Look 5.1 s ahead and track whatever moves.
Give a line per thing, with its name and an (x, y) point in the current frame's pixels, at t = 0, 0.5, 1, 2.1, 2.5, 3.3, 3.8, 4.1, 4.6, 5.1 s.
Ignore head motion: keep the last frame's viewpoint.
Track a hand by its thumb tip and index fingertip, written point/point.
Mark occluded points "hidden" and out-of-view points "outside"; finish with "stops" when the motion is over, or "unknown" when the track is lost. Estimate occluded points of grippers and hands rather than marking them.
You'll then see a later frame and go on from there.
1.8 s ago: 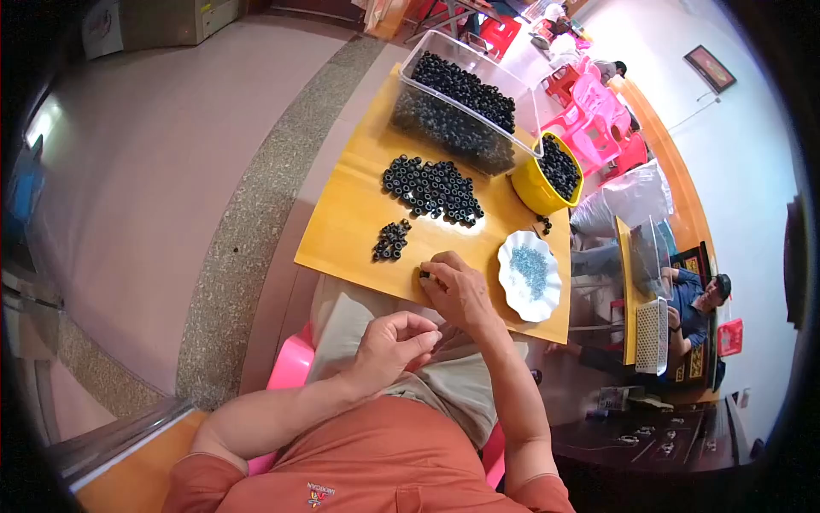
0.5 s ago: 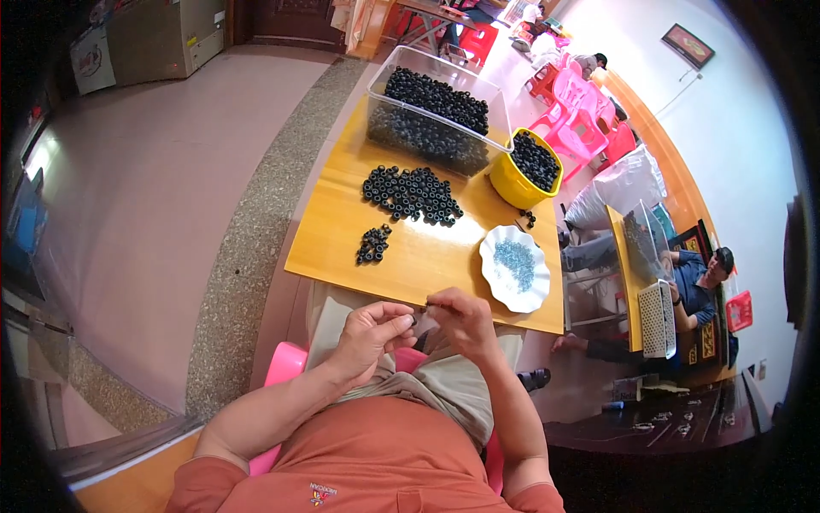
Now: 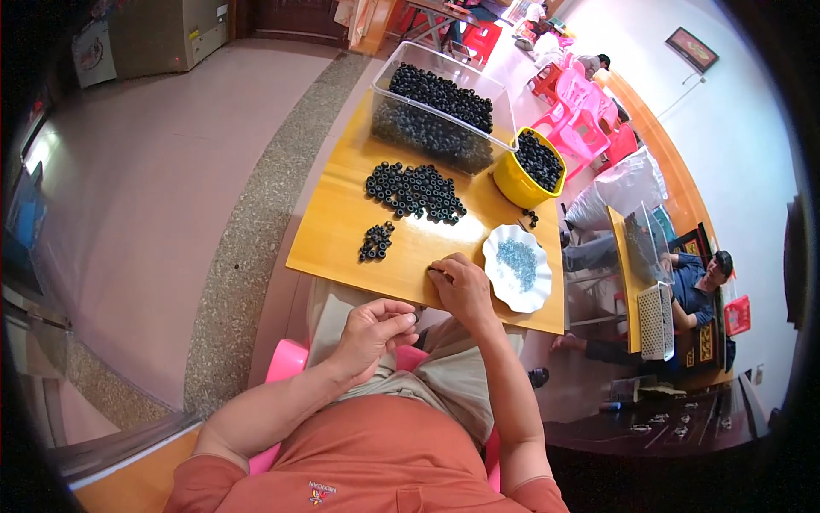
black plastic ring: (416, 314) (416, 318) (420, 323) hidden hidden hidden hidden hidden (433, 344) hidden
left hand: (408, 317)/(411, 310) (410, 317)/(411, 312) (411, 322)/(413, 318) (419, 333)/(417, 327) (419, 334)/(418, 330) (420, 334)/(419, 331) (420, 333)/(418, 329) (420, 334)/(419, 330) (427, 339)/(427, 335) (429, 342)/(427, 338)
right hand: (435, 273)/(437, 266) (438, 311)/(442, 297) (419, 332)/(421, 319) (516, 286)/(516, 281) (511, 283)/(510, 285) (513, 284)/(510, 285) (516, 288)/(512, 284) (516, 290)/(512, 284) (438, 339)/(436, 330) (439, 345)/(436, 336)

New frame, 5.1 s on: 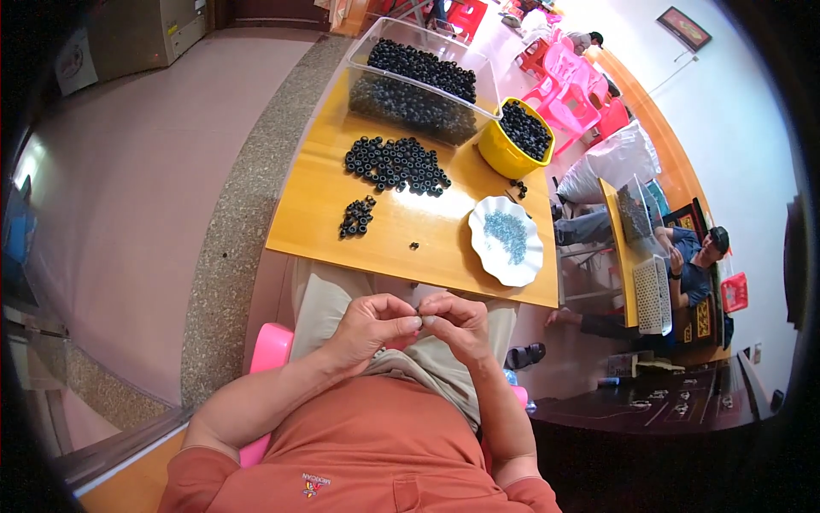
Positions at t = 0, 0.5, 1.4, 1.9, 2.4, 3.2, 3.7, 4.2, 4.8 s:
small black plastic cap: (414, 245) (414, 245) (412, 246) (436, 257) (438, 263) (422, 300) (419, 304) stops
right hand: (427, 322)/(423, 312) (426, 325)/(419, 313) (421, 250)/(421, 243) (436, 263)/(438, 255) (438, 269)/(438, 262) (427, 303)/(424, 295) (423, 308)/(420, 301) stops

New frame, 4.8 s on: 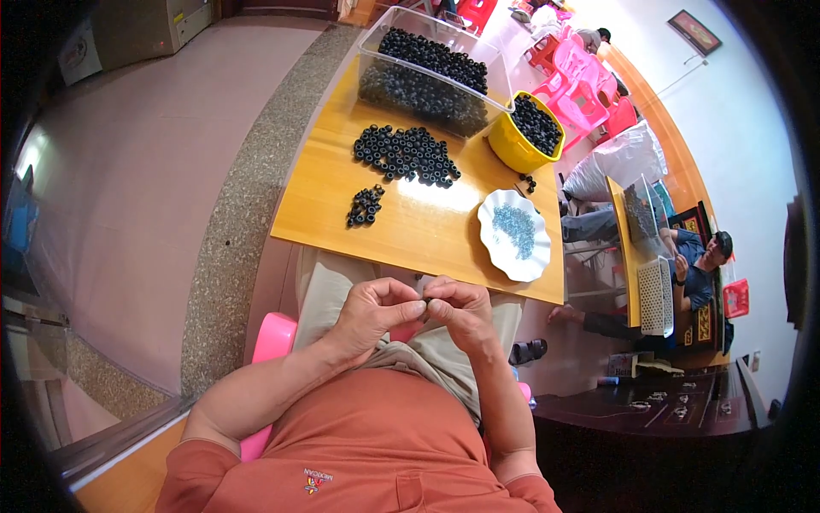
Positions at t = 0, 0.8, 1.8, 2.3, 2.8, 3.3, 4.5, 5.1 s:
right hand: (429, 306)/(426, 299) (426, 307)/(425, 296) (432, 309)/(434, 296) (426, 312)/(437, 291) (428, 310)/(445, 290) (435, 306)/(448, 287) (427, 315)/(436, 297) (420, 311)/(430, 293)

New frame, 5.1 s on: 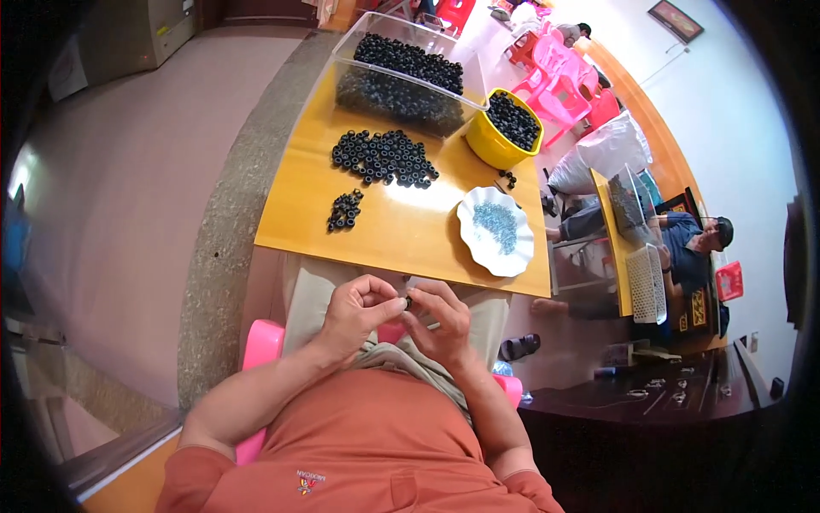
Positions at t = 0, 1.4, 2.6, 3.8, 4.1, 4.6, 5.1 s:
small black plastic cap: (407, 301) (464, 239) hidden hidden hidden hidden hidden
black plastic ring: (407, 303) (464, 239) hidden hidden hidden hidden hidden
left hand: (400, 302)/(395, 296) (393, 310)/(392, 308) (386, 307)/(387, 305) (397, 309)/(399, 309) stops
right hand: (404, 310)/(412, 292) (458, 246)/(466, 234) (529, 129)/(539, 121) (382, 201)/(381, 194) (379, 205)/(376, 196) (376, 222)/(366, 213) (373, 221)/(367, 215)

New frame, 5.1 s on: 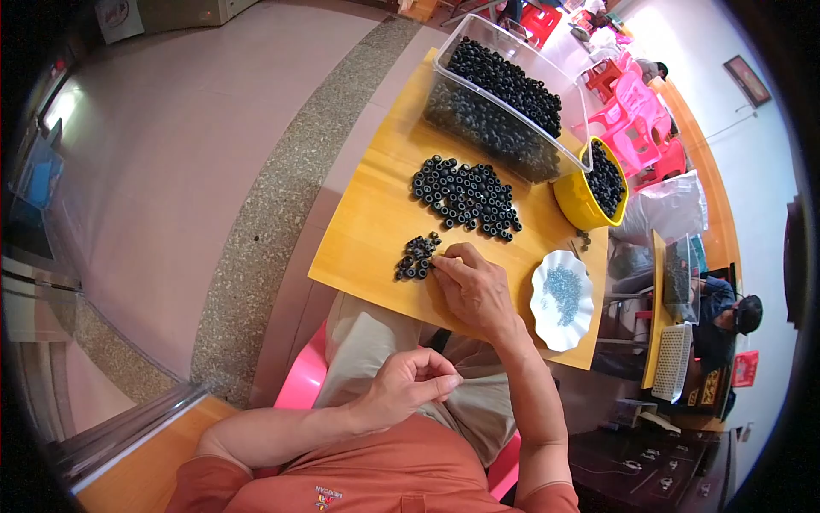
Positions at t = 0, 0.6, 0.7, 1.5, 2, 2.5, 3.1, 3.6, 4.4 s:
black plastic ring: hidden hidden hidden (447, 224) (459, 239) (474, 262) (461, 366) stops
left hand: (455, 380)/(456, 378) (455, 381)/(457, 377) (456, 381)/(458, 378) (457, 381)/(460, 376) (456, 380)/(459, 376) (457, 378)/(458, 374) (455, 369)/(456, 356) (452, 370)/(454, 364) (446, 367)/(450, 363)
right hand: (444, 271)/(439, 262) (452, 278)/(453, 269) (451, 275)/(453, 267) (464, 243)/(461, 225) (463, 244)/(465, 233) (475, 267)/(480, 261) (457, 371)/(463, 357) (456, 379)/(457, 366) (451, 376)/(461, 366)

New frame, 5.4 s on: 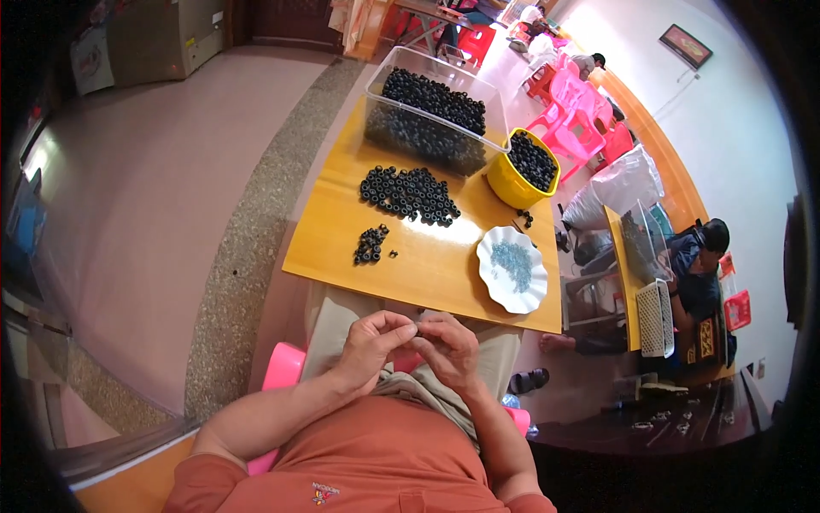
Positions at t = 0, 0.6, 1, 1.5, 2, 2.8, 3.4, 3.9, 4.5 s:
black plastic ring: (418, 330) (416, 336) (417, 337) (419, 339) hidden hidden (430, 349) (433, 358) hidden
right hand: (415, 340)/(420, 328) (504, 285)/(505, 280) (499, 276)/(498, 277) (502, 277)/(500, 276) (501, 280)/(501, 278) (518, 270)/(515, 268) (436, 346)/(433, 343) (436, 351)/(432, 353) (428, 316)/(428, 307)

